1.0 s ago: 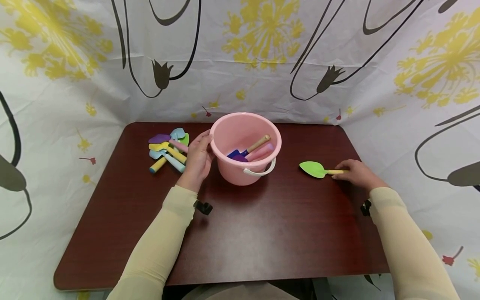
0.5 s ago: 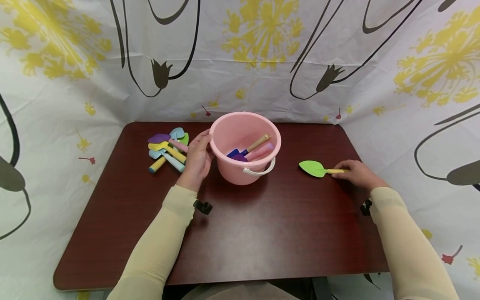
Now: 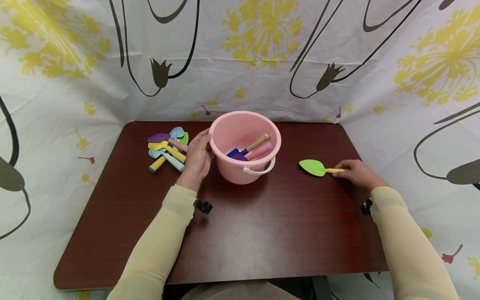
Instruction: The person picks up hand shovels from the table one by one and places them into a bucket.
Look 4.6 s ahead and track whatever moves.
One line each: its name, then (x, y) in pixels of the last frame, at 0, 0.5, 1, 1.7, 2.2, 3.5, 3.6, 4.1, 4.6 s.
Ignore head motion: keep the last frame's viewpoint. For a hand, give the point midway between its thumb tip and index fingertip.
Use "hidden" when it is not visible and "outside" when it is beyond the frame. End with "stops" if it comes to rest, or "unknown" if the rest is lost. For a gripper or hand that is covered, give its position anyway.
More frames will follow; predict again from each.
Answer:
green shovel with yellow handle: (323, 170) (325, 160) (325, 144) (314, 129) (296, 124) (262, 121) (261, 122) (253, 126) (252, 131)
right hand: (338, 173) (341, 164) (341, 148) (330, 133) (313, 126) (278, 118) (277, 118) (270, 120) (266, 121)

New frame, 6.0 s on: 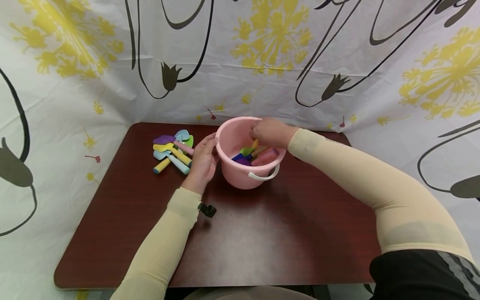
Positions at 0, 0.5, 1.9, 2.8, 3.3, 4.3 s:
right hand: (261, 142) (259, 145) (259, 147) (283, 121) (281, 130) (281, 130)

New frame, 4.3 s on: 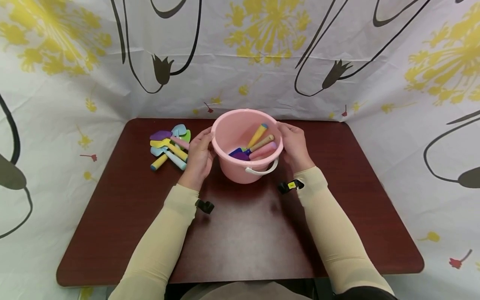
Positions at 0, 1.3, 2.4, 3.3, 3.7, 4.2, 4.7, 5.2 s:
light blue shovel with pale handle: (169, 154) (169, 154) (169, 154) (162, 158) (157, 160) (147, 158) (143, 155) (141, 153)
left hand: (219, 128) (181, 155) (183, 157) (167, 166) (159, 168) (146, 162) (142, 153) (139, 149)

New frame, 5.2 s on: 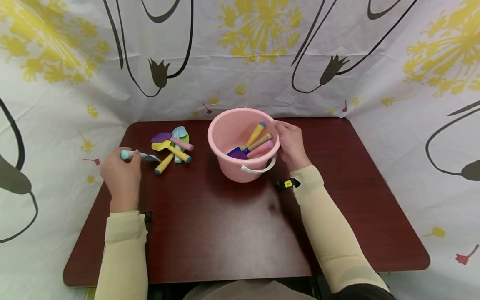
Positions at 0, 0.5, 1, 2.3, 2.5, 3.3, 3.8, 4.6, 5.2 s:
light blue shovel with pale handle: (139, 155) (139, 151) (143, 144) (206, 112) (212, 106) (229, 109) (237, 118) (241, 129) (242, 134)
left hand: (138, 151) (134, 144) (138, 135) (209, 90) (215, 84) (232, 91) (241, 102) (243, 113) (244, 118)

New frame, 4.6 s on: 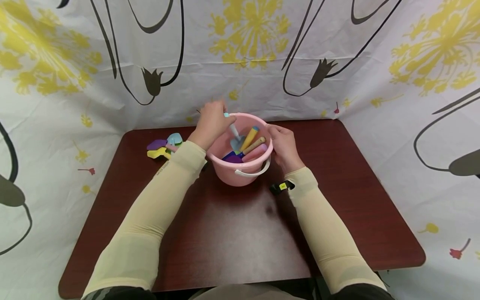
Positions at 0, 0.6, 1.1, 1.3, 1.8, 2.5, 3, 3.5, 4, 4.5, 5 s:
yellow shovel with blue-tipped handle: (167, 154) (167, 154) (167, 154) (167, 154) (167, 154) (167, 154) (167, 154) (167, 154) (167, 154) (167, 154) (152, 156)
left hand: (235, 117) (236, 122) (236, 120) (236, 122) (235, 123) (230, 120) (227, 119) (194, 122) (186, 145) (189, 162) (189, 166)

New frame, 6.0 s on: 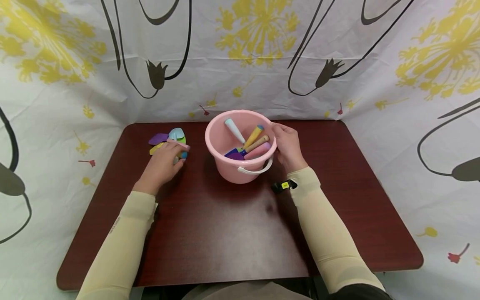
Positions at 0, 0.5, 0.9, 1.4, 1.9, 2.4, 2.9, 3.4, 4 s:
yellow shovel with blue-tipped handle: (166, 151) (167, 152) (169, 151) (161, 151) (153, 145) (150, 147) (147, 143) (155, 139) (168, 131)
left hand: (191, 155) (186, 152) (181, 149) (173, 142) (164, 136) (153, 130) (145, 122) (149, 116) (155, 105)

